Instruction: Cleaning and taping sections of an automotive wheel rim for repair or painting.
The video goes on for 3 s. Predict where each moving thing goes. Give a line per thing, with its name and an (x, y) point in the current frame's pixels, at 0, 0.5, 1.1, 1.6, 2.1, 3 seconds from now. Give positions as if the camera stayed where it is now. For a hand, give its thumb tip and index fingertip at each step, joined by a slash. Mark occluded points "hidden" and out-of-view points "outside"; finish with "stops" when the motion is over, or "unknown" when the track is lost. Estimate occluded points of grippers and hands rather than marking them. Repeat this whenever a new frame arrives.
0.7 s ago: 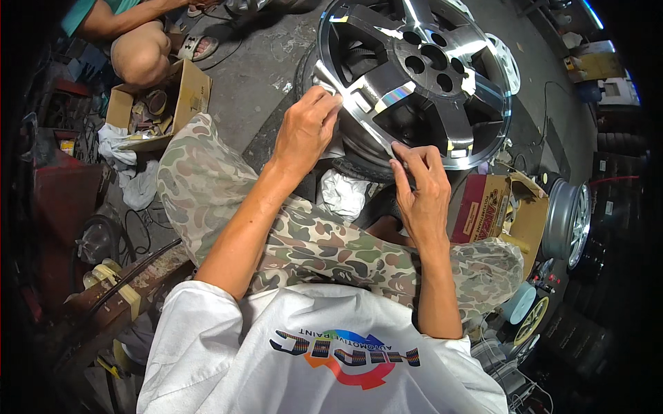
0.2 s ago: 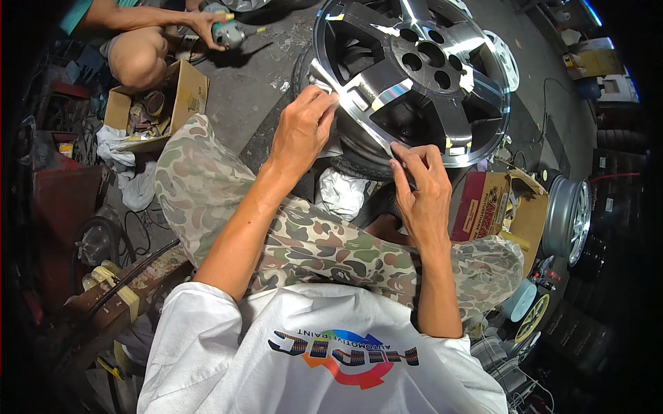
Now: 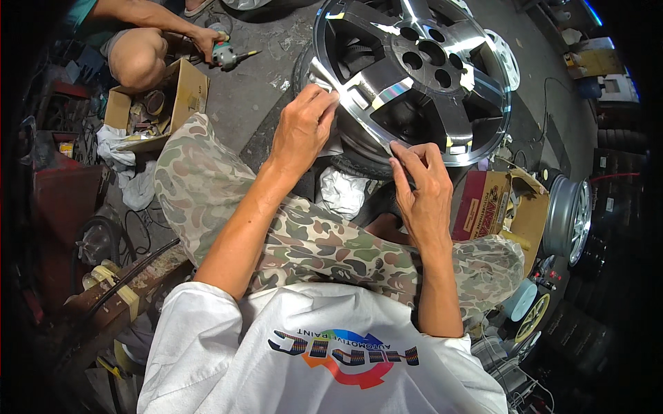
small metal knife: (392, 150) (391, 145) (441, 175) (414, 157) (392, 175) (355, 174)
white wiping cloth: (323, 82) (319, 78) (310, 91) (303, 112) (325, 150) (328, 150)
left hand: (334, 107)/(336, 97) (328, 106)/(330, 96) (312, 112)/(319, 104) (274, 92)/(274, 95) (320, 148)/(319, 146) (323, 132)/(322, 130)
right hand: (398, 163)/(399, 146) (399, 163)/(402, 145) (434, 187)/(446, 180) (411, 175)/(415, 161) (389, 174)/(394, 161) (353, 166)/(362, 144)

